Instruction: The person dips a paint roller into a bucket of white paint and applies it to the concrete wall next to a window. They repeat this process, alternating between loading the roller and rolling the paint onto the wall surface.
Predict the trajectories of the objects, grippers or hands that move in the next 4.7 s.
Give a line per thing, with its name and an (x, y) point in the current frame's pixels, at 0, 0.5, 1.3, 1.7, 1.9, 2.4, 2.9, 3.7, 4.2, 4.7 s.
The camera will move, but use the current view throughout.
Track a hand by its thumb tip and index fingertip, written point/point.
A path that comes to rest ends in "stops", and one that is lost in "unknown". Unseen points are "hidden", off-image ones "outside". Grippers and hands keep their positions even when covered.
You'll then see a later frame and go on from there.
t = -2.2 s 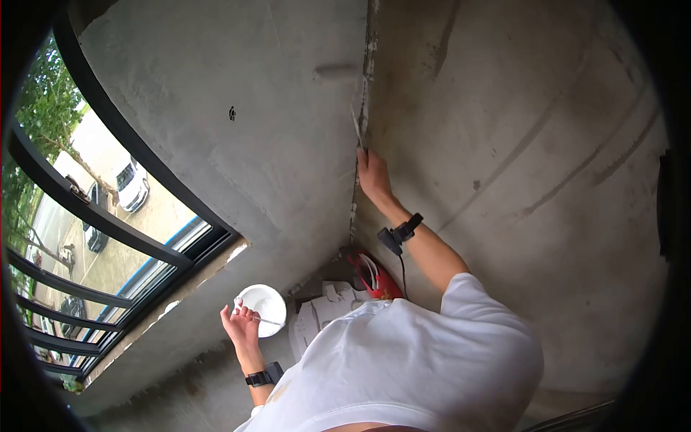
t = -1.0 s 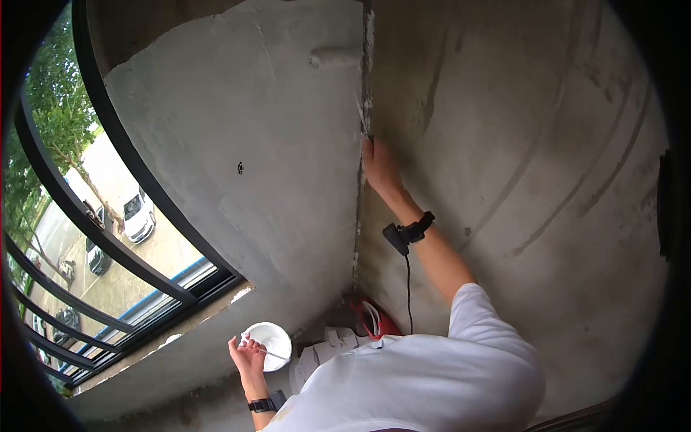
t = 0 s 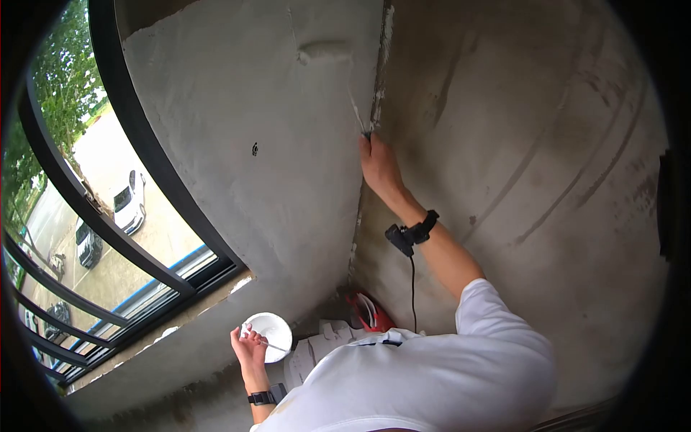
small paint roller with blue handle: (351, 93) (334, 54) (302, 238) (272, 242) (285, 258) (299, 280) (321, 306) (379, 335) (377, 338) (340, 325)
small white paint bucket: (267, 337) (267, 341) (265, 335) (248, 337) (245, 336) (251, 336) (212, 334) (275, 331) (320, 318) (334, 317)
left hand: (237, 327)/(248, 329) (238, 330)/(248, 331) (241, 326)/(252, 327) (235, 322)/(244, 324) (232, 322)/(242, 324) (234, 323)/(246, 327) (198, 328)/(233, 328) (252, 309)/(287, 322) (313, 286)/(324, 301) (332, 283)/(341, 298)
right hand: (361, 137)/(368, 148) (347, 103)/(356, 121) (320, 276)/(327, 280) (293, 276)/(303, 281) (306, 288)/(316, 291) (316, 301)/(325, 305) (333, 324)/(343, 327) (378, 356)/(376, 363) (381, 377)/(382, 379) (355, 347)/(357, 345)

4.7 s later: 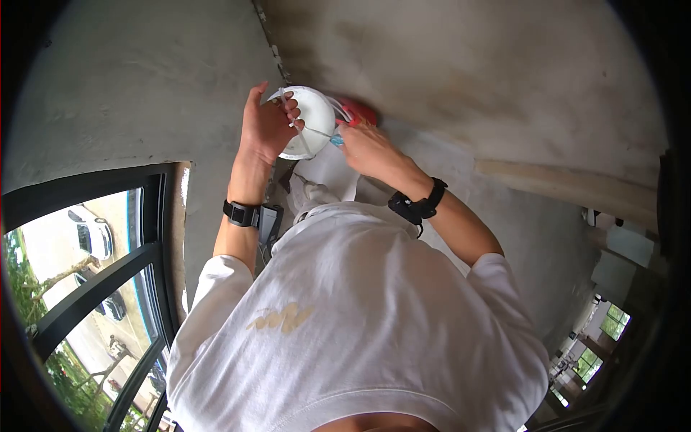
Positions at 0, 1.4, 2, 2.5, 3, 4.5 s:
small paint roller with blue handle: (313, 131) (301, 148) (306, 142) (325, 147) (329, 149) hidden
small white paint bucket: (299, 123) (262, 164) (261, 163) (267, 168) (273, 163) (245, 180)
left hand: (266, 84)/(291, 94) (226, 133)/(250, 138) (216, 141)/(238, 143) (222, 132)/(244, 138) (222, 136)/(243, 142) (215, 156)/(231, 160)
right hand: (348, 144)/(349, 140) (352, 171)/(354, 159) (360, 178)/(362, 166) (366, 180)/(374, 177) (365, 189)/(371, 183) unknown

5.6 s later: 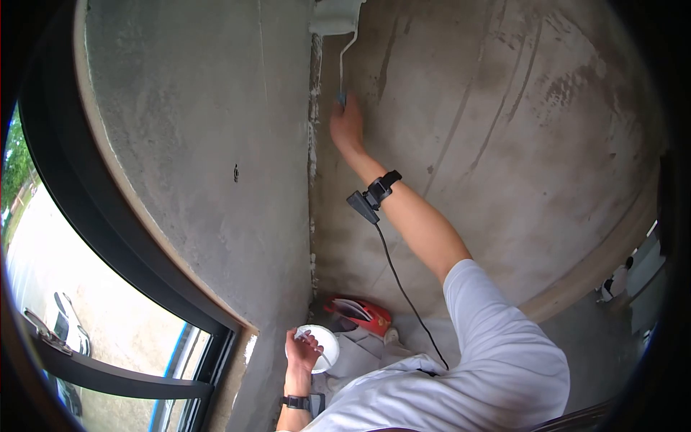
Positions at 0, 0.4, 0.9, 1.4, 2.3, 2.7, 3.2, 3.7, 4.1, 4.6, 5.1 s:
small paint roller with blue handle: (342, 54) (338, 74) (337, 84) (341, 33) (338, 105) (347, 43) (365, 76) (361, 70) (371, 41) (372, 124) (381, 21)
small white paint bucket: (314, 349) (319, 346) (323, 357) (317, 371) (318, 378) (316, 380) (318, 377) (316, 383) stops
left hand: (295, 329)/(307, 334) (296, 329)/(309, 333) (296, 339)/(308, 344) (289, 354)/(304, 360) (287, 362)/(302, 368) (286, 364)/(300, 369) (287, 362)/(301, 367) (285, 370)/(299, 375) (284, 374)/(297, 379) stops
right hand: (339, 102)/(342, 102) (335, 118)/(337, 119) (333, 127)/(334, 128) (333, 67)/(332, 71) (333, 153)/(336, 153) (342, 81)/(339, 85) (360, 126)/(358, 130) (357, 116)/(353, 121) (367, 83)/(362, 94) (365, 172)/(360, 185) (372, 64)/(366, 77)

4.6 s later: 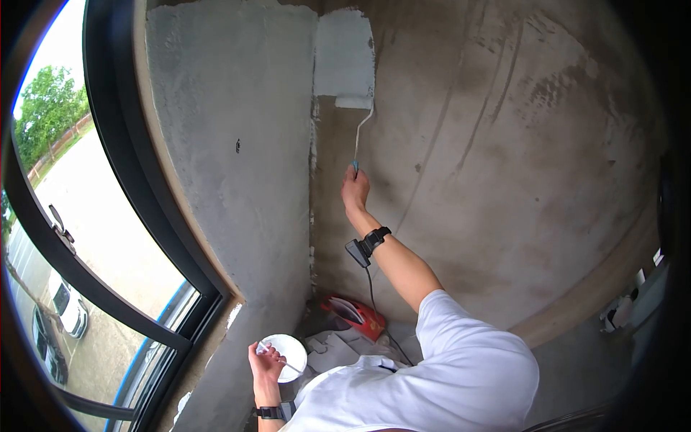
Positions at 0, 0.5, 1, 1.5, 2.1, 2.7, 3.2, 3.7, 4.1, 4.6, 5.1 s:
small paint roller with blue handle: (358, 127) (367, 42) (336, 106) (329, 168) (334, 273) (329, 322) (343, 325) (341, 315) (336, 317) (331, 314) (332, 313)
small white paint bucket: (282, 357) (285, 359) (289, 354) (287, 351) (289, 334) (323, 322) (336, 328) (326, 318) (315, 324) (301, 325) (300, 324)
left hand: (255, 343)/(267, 347) (257, 343)/(270, 348) (265, 338)/(276, 344) (265, 339)/(275, 343) (271, 320)/(280, 323) (305, 302)/(313, 310) (322, 311)/(328, 319) (309, 302)/(313, 310) (296, 300)/(304, 308) (280, 303)/(290, 310) (277, 302)/(286, 309)
right hand: (350, 166)/(345, 177) (359, 77)/(355, 88) (332, 143)/(335, 148) (325, 200)/(326, 204) (355, 302)/(362, 304) (357, 336)/(357, 337) (360, 330)/(357, 328) (366, 324)/(364, 318) stops

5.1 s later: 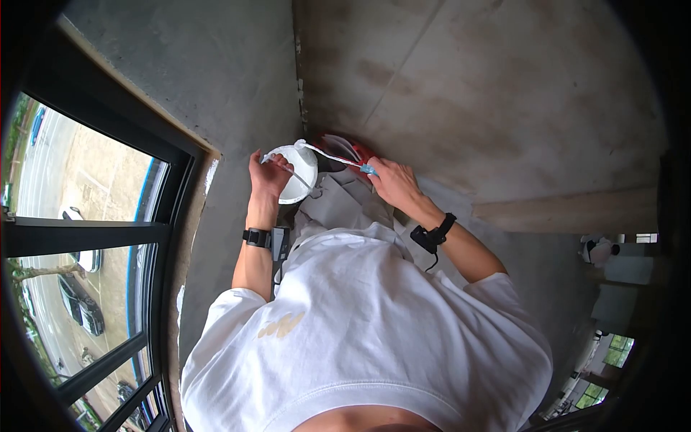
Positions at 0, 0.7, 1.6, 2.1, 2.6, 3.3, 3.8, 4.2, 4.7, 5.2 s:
small paint roller with blue handle: (328, 157) (323, 152) outside hidden hidden outside hidden hidden outside outside
small white paint bucket: (289, 174) (284, 171) (278, 175) (278, 178) (283, 184) (282, 187) (281, 193) (282, 190) (281, 191) (277, 198)
left hand: (260, 150)/(272, 157) (254, 146)/(268, 153) (248, 150)/(261, 156) (250, 156)/(261, 163) (254, 162)/(266, 168) (252, 168)/(264, 174) (250, 173)/(263, 179) (249, 172)/(262, 178) (250, 174)/(262, 180) (246, 182)/(257, 188)
right hand: (373, 177)/(374, 166) (370, 173)/(370, 163) outside unknown

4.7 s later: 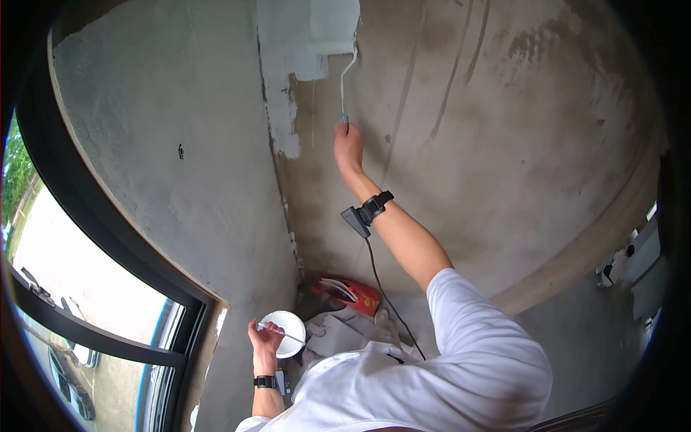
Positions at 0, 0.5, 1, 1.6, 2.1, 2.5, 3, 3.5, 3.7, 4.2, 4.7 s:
small paint roller with blue handle: (342, 75) (348, 66) (362, 69) (351, 74) (345, 74) hidden hidden hidden hidden hidden (365, 87)
right hand: (341, 122)/(339, 136) (344, 112)/(338, 126) (359, 114)/(355, 129) (349, 120)/(344, 134) (341, 104)/(335, 116) (346, 114)/(339, 125) (343, 109)/(338, 117) (340, 109)/(337, 117) (345, 113)/(341, 122) (345, 119)/(336, 132) (356, 132)/(349, 144)

